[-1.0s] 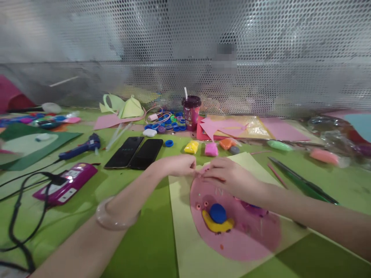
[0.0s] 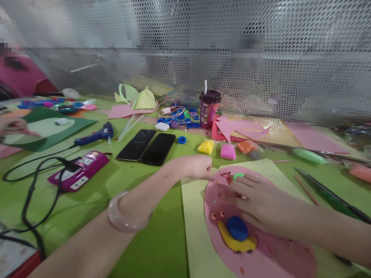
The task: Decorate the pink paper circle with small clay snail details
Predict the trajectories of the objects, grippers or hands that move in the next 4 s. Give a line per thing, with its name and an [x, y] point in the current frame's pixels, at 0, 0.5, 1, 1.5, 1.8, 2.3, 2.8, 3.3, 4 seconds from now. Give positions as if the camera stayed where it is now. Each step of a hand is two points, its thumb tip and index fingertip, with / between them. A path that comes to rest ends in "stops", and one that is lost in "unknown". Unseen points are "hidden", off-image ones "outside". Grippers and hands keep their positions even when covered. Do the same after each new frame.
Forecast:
left hand: [216, 181]/[205, 175] [213, 178]/[205, 176] [213, 178]/[206, 175] [209, 175]/[205, 176] [211, 176]/[205, 175] [211, 177]/[205, 175] [214, 178]/[205, 176] [235, 158]/[245, 154] [249, 170]/[254, 155]
right hand: [234, 209]/[237, 210] [232, 194]/[222, 197] [226, 193]/[224, 198] [225, 202]/[229, 211] [224, 200]/[228, 208] [235, 206]/[238, 215] [237, 207]/[232, 214] [236, 163]/[232, 161] [252, 170]/[248, 178]

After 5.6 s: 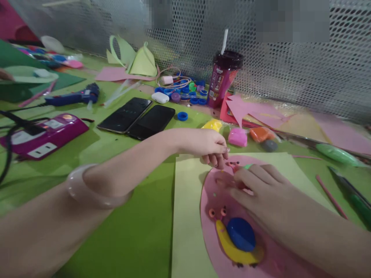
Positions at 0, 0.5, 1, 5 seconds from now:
thin pink paper strip: [331, 196] [331, 196] [331, 196] [259, 155]
right hand: [242, 195]/[233, 194] [259, 195]/[230, 189] [357, 179]/[346, 154] unknown

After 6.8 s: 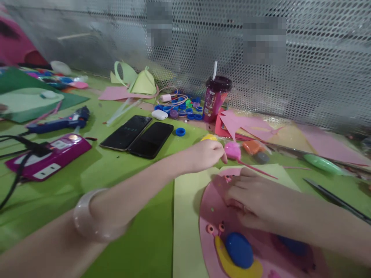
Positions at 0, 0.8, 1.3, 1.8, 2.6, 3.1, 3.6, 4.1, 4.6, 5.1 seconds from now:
thin pink paper strip: [253, 168] [253, 165] [253, 162] [255, 160] [260, 167] [257, 170] [256, 170] [256, 170] [249, 167] [253, 169]
left hand: [221, 156]/[225, 164] [247, 165]/[241, 173] [246, 161]/[233, 167] [245, 155]/[231, 165] [239, 148]/[235, 158] [234, 154]/[231, 157] [231, 153]/[230, 158] stops
right hand: [243, 203]/[240, 210] [263, 164]/[261, 170] [255, 159]/[251, 162] [263, 155]/[257, 164] [257, 161]/[249, 168] [230, 221]/[233, 230] [225, 222]/[223, 226] [222, 221]/[226, 225] [237, 218]/[222, 225] [237, 214]/[222, 227]

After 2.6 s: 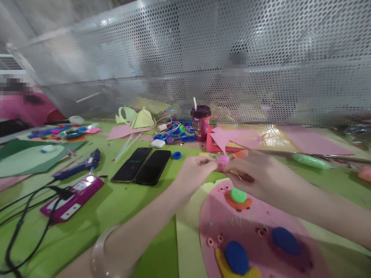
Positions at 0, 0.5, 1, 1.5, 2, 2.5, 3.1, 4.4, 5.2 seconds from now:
thin pink paper strip: [237, 174] [241, 177] [239, 177] [240, 177] [234, 175] [237, 177] [224, 171] [226, 170] [235, 170]
left hand: [219, 161]/[218, 170] [220, 166]/[219, 170] [218, 166]/[218, 170] [217, 166]/[218, 170] [218, 165]/[218, 170] [217, 166]/[217, 172] [219, 166]/[220, 169] [216, 160]/[219, 165] [219, 160]/[221, 159]
right hand: [232, 170]/[229, 176] [224, 228]/[227, 236] [219, 230]/[221, 235] [216, 229]/[223, 234] [229, 224]/[218, 233] [232, 222]/[220, 237] [227, 176]/[215, 181] [220, 198]/[217, 211] [220, 163]/[225, 169]

